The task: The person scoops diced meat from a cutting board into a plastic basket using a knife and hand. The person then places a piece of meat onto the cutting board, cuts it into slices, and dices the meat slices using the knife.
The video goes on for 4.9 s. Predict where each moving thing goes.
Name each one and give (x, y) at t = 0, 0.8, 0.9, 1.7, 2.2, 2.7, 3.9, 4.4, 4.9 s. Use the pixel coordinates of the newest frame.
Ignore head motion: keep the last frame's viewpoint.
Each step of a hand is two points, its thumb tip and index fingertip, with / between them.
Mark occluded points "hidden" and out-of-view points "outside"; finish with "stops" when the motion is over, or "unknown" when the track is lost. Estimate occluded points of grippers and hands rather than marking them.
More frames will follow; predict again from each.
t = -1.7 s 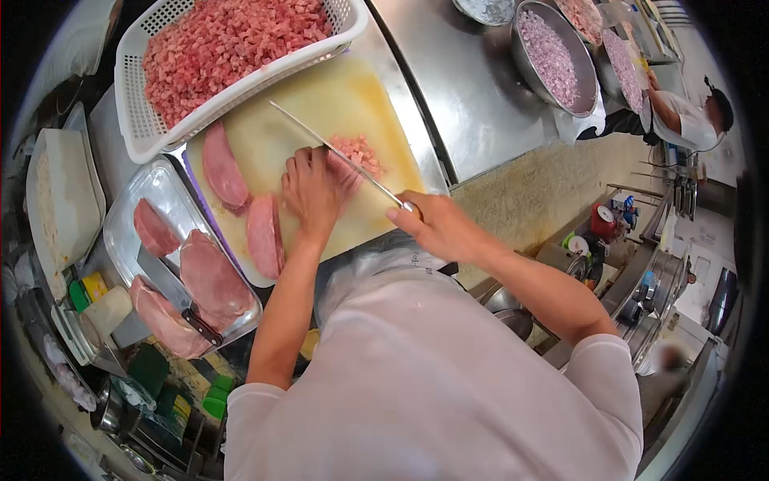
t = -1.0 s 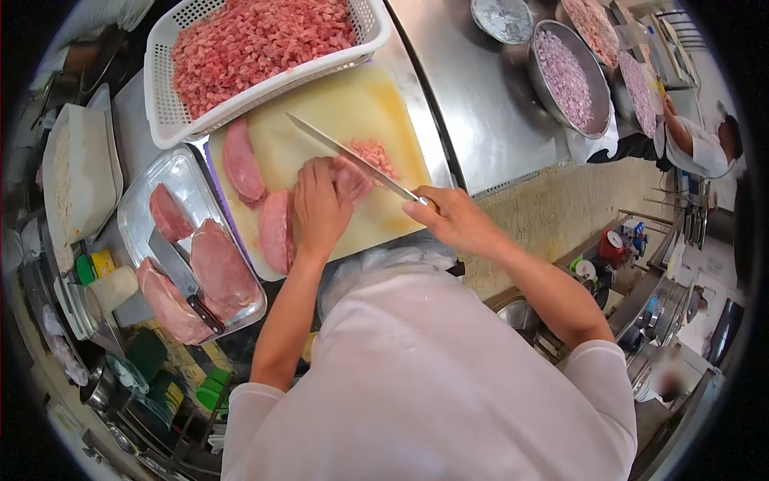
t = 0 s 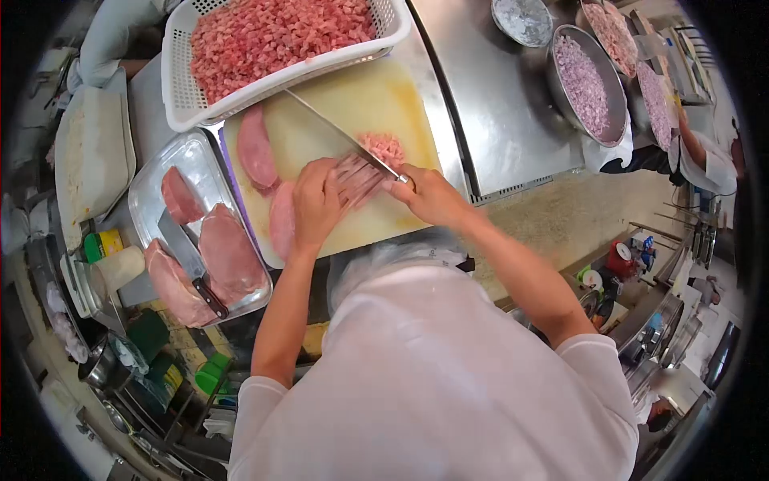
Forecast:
cleaver with wooden handle: (353, 142) (382, 153) (379, 155) (361, 148) (366, 158) (366, 152) (361, 152) (370, 153) (349, 147)
left hand: (337, 172)/(334, 167) (356, 171)/(339, 148) (352, 159)/(344, 147) (357, 161)/(346, 149) (361, 164)/(344, 148) (356, 169)/(346, 156) (362, 200)/(338, 161) (366, 182)/(331, 151) (342, 158)/(336, 150)
right hand: (385, 186)/(395, 174) (423, 207)/(426, 207) (420, 207)/(422, 204) (396, 195)/(407, 197) (390, 206)/(400, 205) (398, 201)/(410, 210) (396, 194)/(402, 191) (406, 207)/(413, 208) (382, 189)/(391, 182)

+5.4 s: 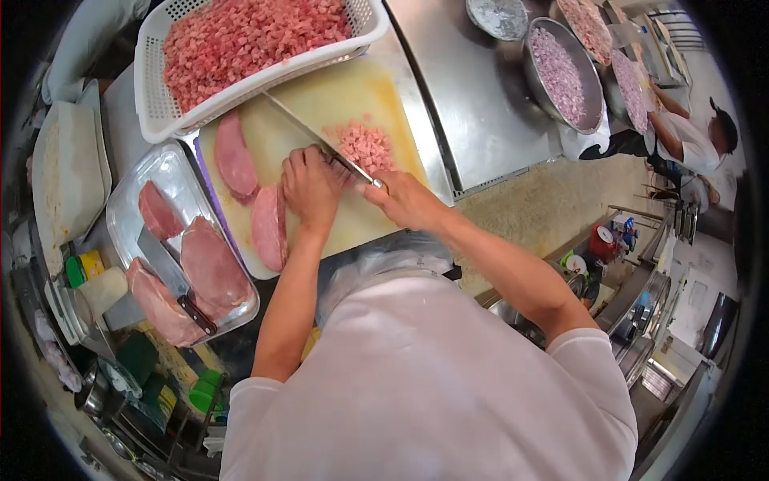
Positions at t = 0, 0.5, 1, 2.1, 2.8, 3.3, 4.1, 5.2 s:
cleaver with wooden handle: (329, 147) (329, 148) (308, 147) (321, 159) (335, 189) (330, 191) (338, 180) (310, 161)
bundle of raw meat strips: (339, 173) (338, 177) (336, 180) (338, 188) (330, 192) (331, 195) (337, 187) (330, 186)
left hand: (324, 166)/(318, 152) (329, 167)/(324, 159) (329, 175)/(321, 167) (321, 186)/(318, 174) (318, 190)/(312, 175) (320, 193)/(314, 181) (343, 193)/(312, 167) (332, 180)/(316, 173)
right hand: (361, 189)/(373, 189) (359, 193)/(366, 182) (346, 191)/(355, 181) (356, 207)/(368, 204) (375, 238)/(383, 223) (370, 240)/(384, 233) (384, 230)/(389, 216) (346, 206)/(354, 198)

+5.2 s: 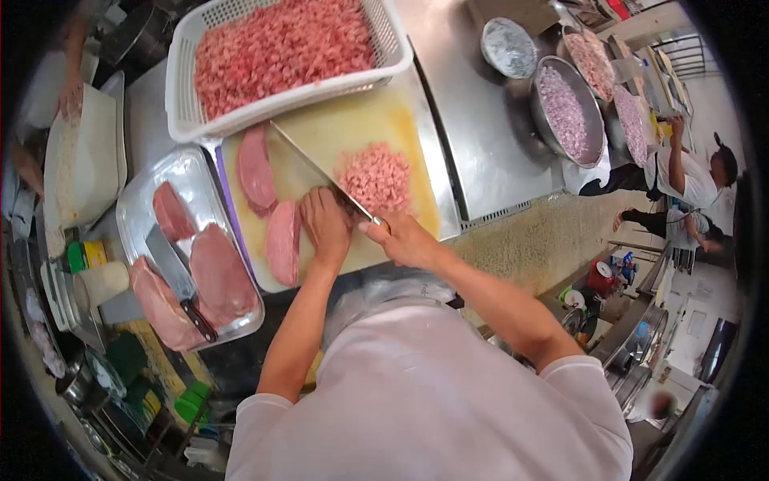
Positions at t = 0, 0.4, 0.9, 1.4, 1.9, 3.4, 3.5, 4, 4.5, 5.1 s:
cleaver with wooden handle: (330, 180) (359, 199) (352, 200) (345, 206) (339, 206) (338, 211) (322, 195) (328, 203) (328, 208) (358, 194)
bundle of raw meat strips: (346, 207) (355, 211) (351, 214) (345, 218) (343, 219) (334, 237) (334, 233) (334, 232) (332, 234) hidden
left hand: (348, 202)/(333, 194) (344, 209)/(340, 200) (339, 213)/(337, 202) (340, 215)/(336, 204) (338, 222)/(335, 207) (344, 235)/(339, 217) (341, 238)/(337, 216) (343, 239)/(335, 220) (331, 241)/(334, 232) (325, 217)/(324, 207)
right hand: (362, 226)/(368, 220) (400, 248)/(407, 252) (389, 249)/(398, 253) (379, 253)/(388, 249) (367, 251)/(374, 249) (360, 262)/(365, 253) (348, 245)/(355, 242) (353, 250)/(355, 233) (354, 258)/(356, 259) (387, 255)/(392, 247)

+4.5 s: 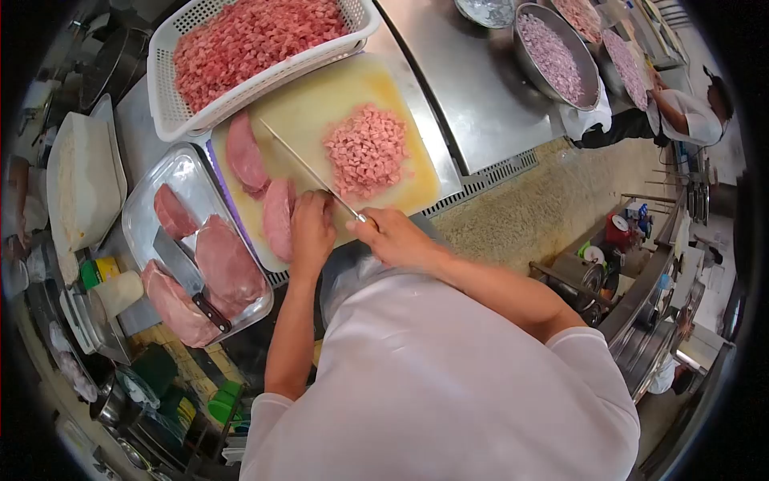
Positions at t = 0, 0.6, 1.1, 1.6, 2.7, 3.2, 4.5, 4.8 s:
cleaver with wooden handle: (317, 177) (344, 157) (340, 188) (321, 186) (419, 162) (441, 148) (392, 124) (428, 153)
heap of diced meat: (365, 150) (365, 150) (365, 150) (365, 150) (372, 147) (376, 148) (346, 161) (346, 170)
left hand: (327, 211)/(329, 202) (317, 187)/(314, 178) (321, 196)/(318, 191) (308, 190)/(300, 181) (401, 209)/(376, 158) (408, 198)/(391, 144) (281, 36)/(275, 31) (341, 108)/(328, 89)
right hand: (349, 223)/(353, 225) (380, 214)/(388, 207) (387, 237)/(392, 235) (367, 224)/(359, 210) (441, 230)/(443, 207) (463, 209)/(453, 203) (420, 211)/(421, 204) (453, 230)/(447, 219)

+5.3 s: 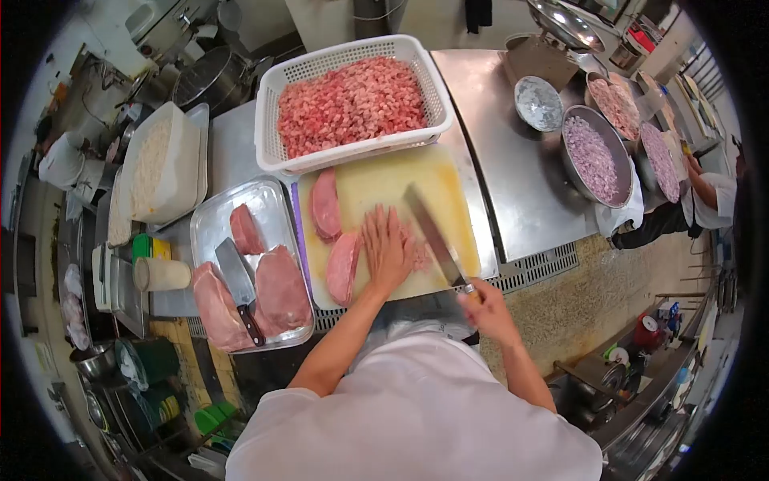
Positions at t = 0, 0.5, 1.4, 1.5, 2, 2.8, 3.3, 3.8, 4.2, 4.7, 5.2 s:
cleaver with wooden handle: (435, 238) (424, 238) (442, 141) (448, 152) (451, 225) (465, 226) (467, 221) (462, 140) (448, 225) (440, 214) (435, 209)
stack of raw meat slices: (344, 267) (344, 267) (344, 267) (344, 267) (344, 267) (344, 267) (344, 267) (344, 267) (344, 267) (349, 261) (402, 238)
left hand: (415, 240)/(392, 211) (420, 240)/(393, 211) (330, 105)/(325, 99) (338, 138)/(334, 136) (363, 243)/(364, 229) (396, 237)/(395, 232) (388, 218)/(389, 211) (452, 107)/(445, 64) (327, 237)/(315, 231) (359, 260)/(337, 241) (396, 239)/(371, 221)
right hand: (458, 298)/(458, 284) (445, 291)/(447, 297) (460, 208)/(458, 213) (470, 221)/(466, 221) (479, 277)/(474, 275) (487, 277)/(479, 276) (480, 274)/(477, 277) (479, 189)/(461, 205) (476, 283)/(474, 279) (468, 269)/(465, 262) (461, 260)/(460, 258)

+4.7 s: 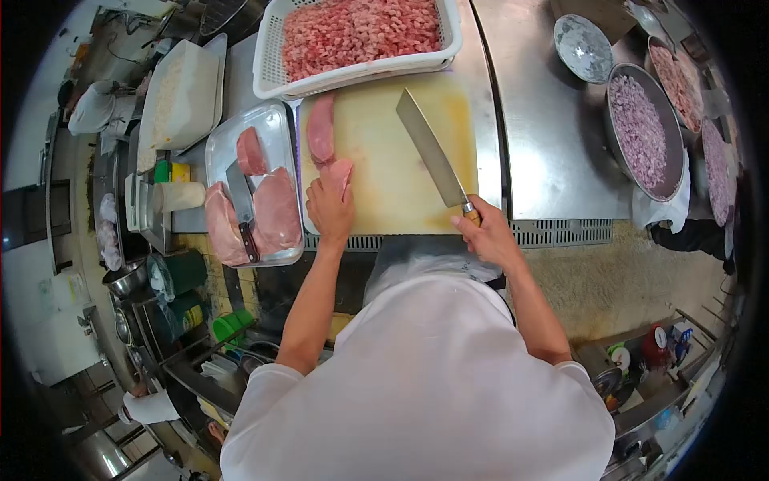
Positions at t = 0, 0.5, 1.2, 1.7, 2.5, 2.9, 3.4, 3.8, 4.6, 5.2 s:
cleaver with wooden handle: (433, 150) (426, 145) (408, 145) (407, 154) (392, 137) (403, 152) (403, 155) (403, 158) (396, 161) (400, 172)
stack of raw meat slices: (335, 189) (394, 172) stops
left hand: (348, 189)/(325, 167) (390, 171)/(364, 149) (388, 143)/(375, 124) (395, 168)/(383, 145) (393, 166)/(392, 140) (395, 165)/(396, 154) (389, 165)/(391, 156) (388, 166)/(388, 155) (390, 166)/(390, 155) (390, 173)/(392, 167)
right hand: (453, 219)/(455, 210) (447, 208)/(450, 205) (436, 207)/(442, 198) (427, 207)/(441, 201) (412, 183)/(433, 193) (422, 202)/(440, 207) (423, 205)/(438, 200) (424, 211)/(437, 205) (420, 215)/(435, 211) (422, 230)/(438, 232)

